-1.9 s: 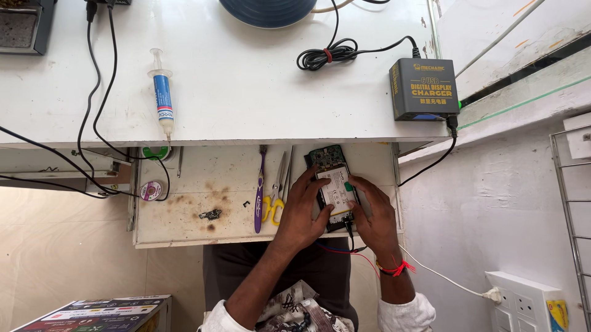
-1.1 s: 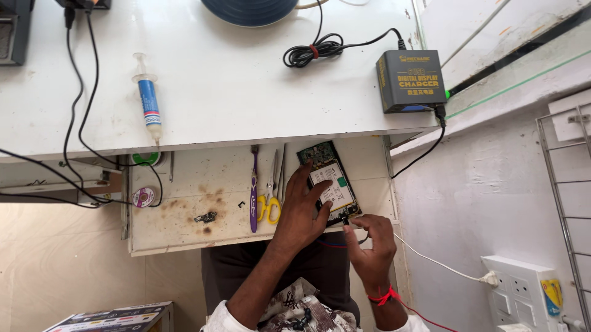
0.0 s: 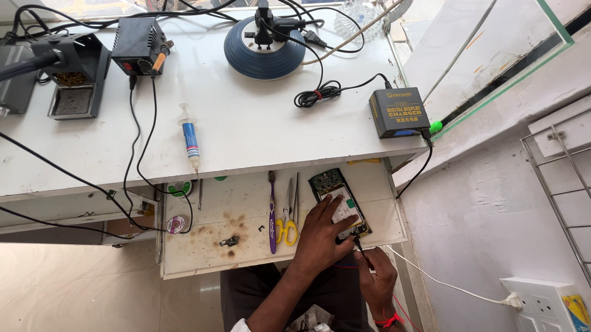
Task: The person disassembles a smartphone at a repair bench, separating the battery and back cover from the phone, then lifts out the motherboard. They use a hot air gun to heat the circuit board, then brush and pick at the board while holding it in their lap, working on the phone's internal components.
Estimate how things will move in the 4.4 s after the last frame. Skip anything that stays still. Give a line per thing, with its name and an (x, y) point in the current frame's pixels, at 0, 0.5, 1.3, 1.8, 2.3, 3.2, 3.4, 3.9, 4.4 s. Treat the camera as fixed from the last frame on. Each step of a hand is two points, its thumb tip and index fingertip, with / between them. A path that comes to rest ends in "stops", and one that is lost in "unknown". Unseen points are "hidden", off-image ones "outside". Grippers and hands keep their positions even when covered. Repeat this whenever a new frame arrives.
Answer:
red charging cable with black plug: (368, 263) (360, 258) (385, 291) outside (397, 291) (370, 288) stops
left hand: (352, 239)/(356, 219) (352, 240)/(355, 218) (346, 230)/(348, 210) (345, 230)/(348, 209) (343, 231)/(345, 212) (336, 241)/(325, 205) (337, 237)/(322, 204) (340, 227)/(314, 195) (336, 212)/(330, 197)
right hand: (358, 252)/(361, 255) (361, 247)/(364, 253) (334, 270)/(339, 260) (354, 229)/(346, 228) (336, 244)/(327, 244) (334, 217)/(348, 190) (336, 220)/(351, 191) (357, 210)/(356, 200) (351, 197)/(350, 190)

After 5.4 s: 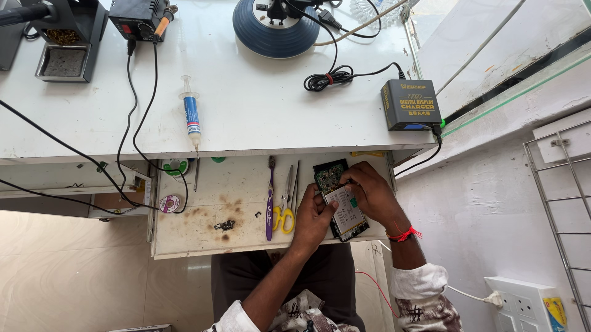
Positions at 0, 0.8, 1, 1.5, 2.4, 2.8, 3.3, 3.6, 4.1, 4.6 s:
right hand: (348, 186)/(343, 179) (353, 188)/(339, 183) (355, 190)/(336, 185) (341, 190)/(336, 185) (348, 187)/(347, 162) (371, 207)/(369, 196) (363, 224)/(363, 204) (370, 223)/(364, 205) stops

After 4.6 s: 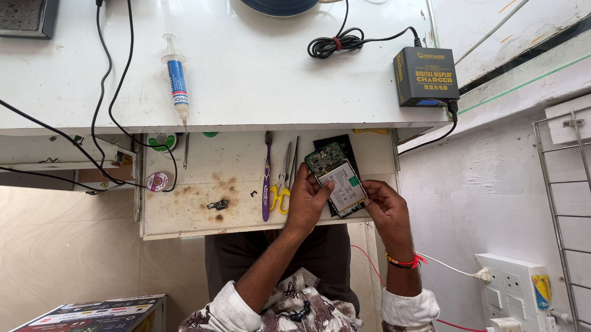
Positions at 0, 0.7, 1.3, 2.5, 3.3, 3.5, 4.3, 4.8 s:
right hand: (367, 201)/(362, 185) (365, 203)/(364, 183) (362, 204)/(368, 184) (339, 171)/(322, 146) (338, 169)/(323, 145) (337, 165)/(333, 140) (340, 158)/(337, 141) (339, 154)/(337, 141)

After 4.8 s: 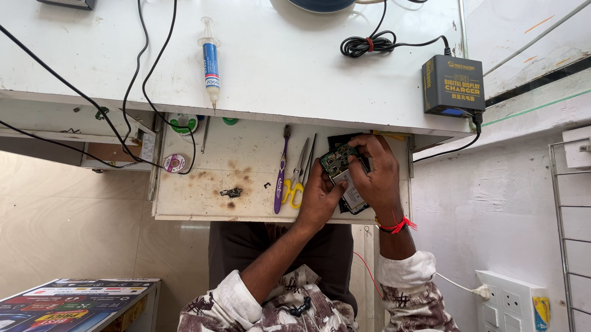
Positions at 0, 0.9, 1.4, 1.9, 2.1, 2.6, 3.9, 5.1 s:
opened smartphone with white battery: (350, 184) (351, 184) (351, 180) (348, 180) (350, 180) (351, 183) (349, 185) (358, 172)
green phone motherboard: (339, 160) (341, 161) (346, 165) (350, 161) (351, 162) (346, 171) (343, 175) (338, 202)
left hand: (346, 183)/(339, 164) (346, 184)/(340, 166) (346, 183)/(338, 162) (344, 180)/(333, 159) (341, 181)/(321, 149) (345, 180)/(345, 172) (344, 185)/(338, 187) (335, 205)/(331, 199)
right hand: (354, 157)/(354, 144) (355, 164)/(361, 152) (365, 162)/(377, 152) (370, 157)/(376, 145) (366, 162)/(371, 145) (362, 166)/(365, 151) (357, 176)/(358, 174) (371, 176)/(376, 161)

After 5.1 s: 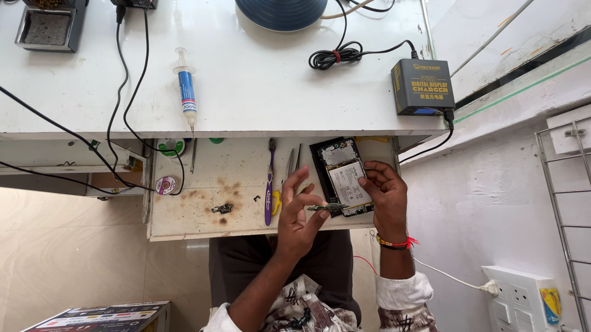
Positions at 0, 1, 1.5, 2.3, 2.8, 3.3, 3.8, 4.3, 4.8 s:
green phone motherboard: (327, 208) (330, 286) (334, 286) (340, 281) (333, 246) (338, 241) (333, 236) (334, 241) (350, 304)
left hand: (324, 211)/(319, 206) (325, 287)/(308, 288) (327, 283)/(320, 283) (328, 280)/(325, 271) (313, 251)/(322, 239) (317, 246)/(324, 236) (312, 239)/(317, 229) (322, 249)/(319, 228) (334, 331)/(327, 276)
right hand: (360, 179)/(364, 164) (342, 281)/(355, 266) (335, 295)/(344, 288) (341, 273)/(349, 260) (343, 248)/(346, 228) (346, 241)/(350, 221) (347, 239)/(347, 216) (348, 244)/(350, 221) (362, 325)/(379, 274)

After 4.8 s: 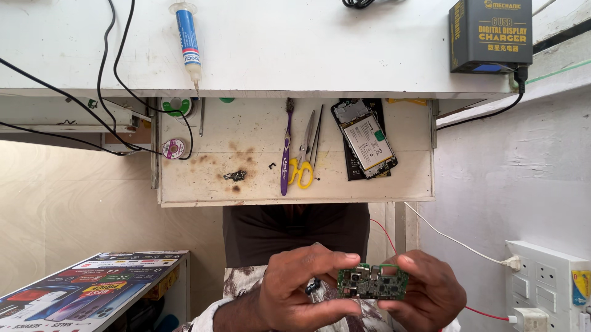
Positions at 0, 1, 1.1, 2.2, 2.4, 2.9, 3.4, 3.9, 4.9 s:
green phone motherboard: (372, 282) (368, 288) (368, 288) (363, 301) (368, 304) (352, 263) (352, 248) (348, 227) (335, 217)
left hand: (355, 311)/(350, 255) (354, 315)/(348, 264) (353, 315)/(347, 264) (331, 306)/(342, 283) (331, 309)/(344, 289) (352, 268)/(344, 245) (343, 250)/(343, 239) (342, 230)/(338, 222) (327, 227)/(328, 220)
right hand: (382, 300)/(406, 252) (377, 307)/(399, 261) (376, 307)/(399, 260) (399, 312)/(403, 279) (401, 312)/(404, 289) (358, 279)/(376, 251) (365, 254)/(376, 229) (359, 232)/(364, 210) (349, 215)/(339, 208)

